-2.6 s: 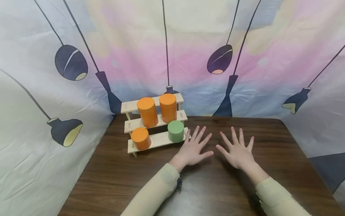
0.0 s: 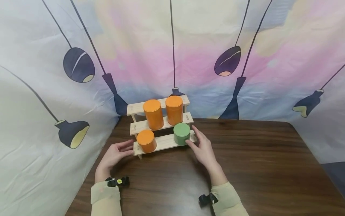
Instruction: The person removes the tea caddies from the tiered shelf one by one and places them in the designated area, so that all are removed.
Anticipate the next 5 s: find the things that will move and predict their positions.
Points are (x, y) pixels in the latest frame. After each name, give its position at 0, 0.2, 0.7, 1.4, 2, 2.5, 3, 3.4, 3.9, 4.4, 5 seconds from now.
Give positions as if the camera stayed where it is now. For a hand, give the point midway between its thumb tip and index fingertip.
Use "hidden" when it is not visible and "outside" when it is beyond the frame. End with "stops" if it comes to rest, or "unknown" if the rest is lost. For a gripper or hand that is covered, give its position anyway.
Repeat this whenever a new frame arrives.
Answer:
right hand: (185, 133) (183, 133) (176, 133) (177, 135) (176, 135) (177, 135) (176, 135) (177, 135) (177, 135) (178, 136) (181, 137)

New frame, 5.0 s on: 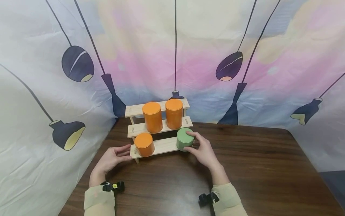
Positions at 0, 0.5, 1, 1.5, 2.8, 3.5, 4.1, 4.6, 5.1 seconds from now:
short green tea caddy: (185, 139) (194, 136) (203, 134) (208, 136) stops
right hand: (180, 141) (191, 138) (201, 136) (205, 136) (204, 139) (206, 138) (206, 137) (207, 135) (206, 131)

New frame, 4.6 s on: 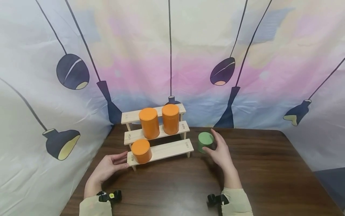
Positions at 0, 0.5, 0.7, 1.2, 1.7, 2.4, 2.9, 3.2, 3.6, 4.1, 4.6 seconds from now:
right hand: (204, 138) (202, 135) (200, 134) (184, 138) (160, 143) (139, 149) (136, 149) (136, 151) (135, 152) stops

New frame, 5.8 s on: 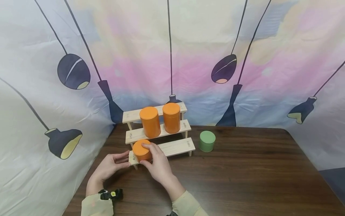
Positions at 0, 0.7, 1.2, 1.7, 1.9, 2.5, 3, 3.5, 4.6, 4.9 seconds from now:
short orange tea caddy: (143, 151) (144, 152) (146, 153) (164, 150) (176, 146) (217, 133) (223, 134) (230, 134) (228, 139) (226, 140)
right hand: (136, 153) (137, 154) (138, 154) (157, 149) (169, 145) (213, 131) (220, 131) (227, 131) (225, 137) (224, 137)

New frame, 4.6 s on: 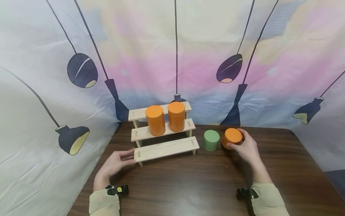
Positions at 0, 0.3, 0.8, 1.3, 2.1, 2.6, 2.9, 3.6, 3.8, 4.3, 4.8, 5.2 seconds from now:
right hand: (229, 136) (228, 137) (228, 137) (228, 139) (227, 139) (226, 140) (226, 140) (226, 139) (226, 138) (228, 136) (227, 129) (214, 121)

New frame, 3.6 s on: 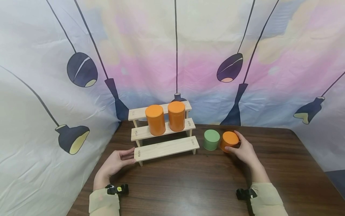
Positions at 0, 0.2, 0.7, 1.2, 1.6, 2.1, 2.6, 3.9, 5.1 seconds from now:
right hand: (227, 139) (227, 138) (229, 135) (227, 129) (214, 121) (186, 117) (174, 113) stops

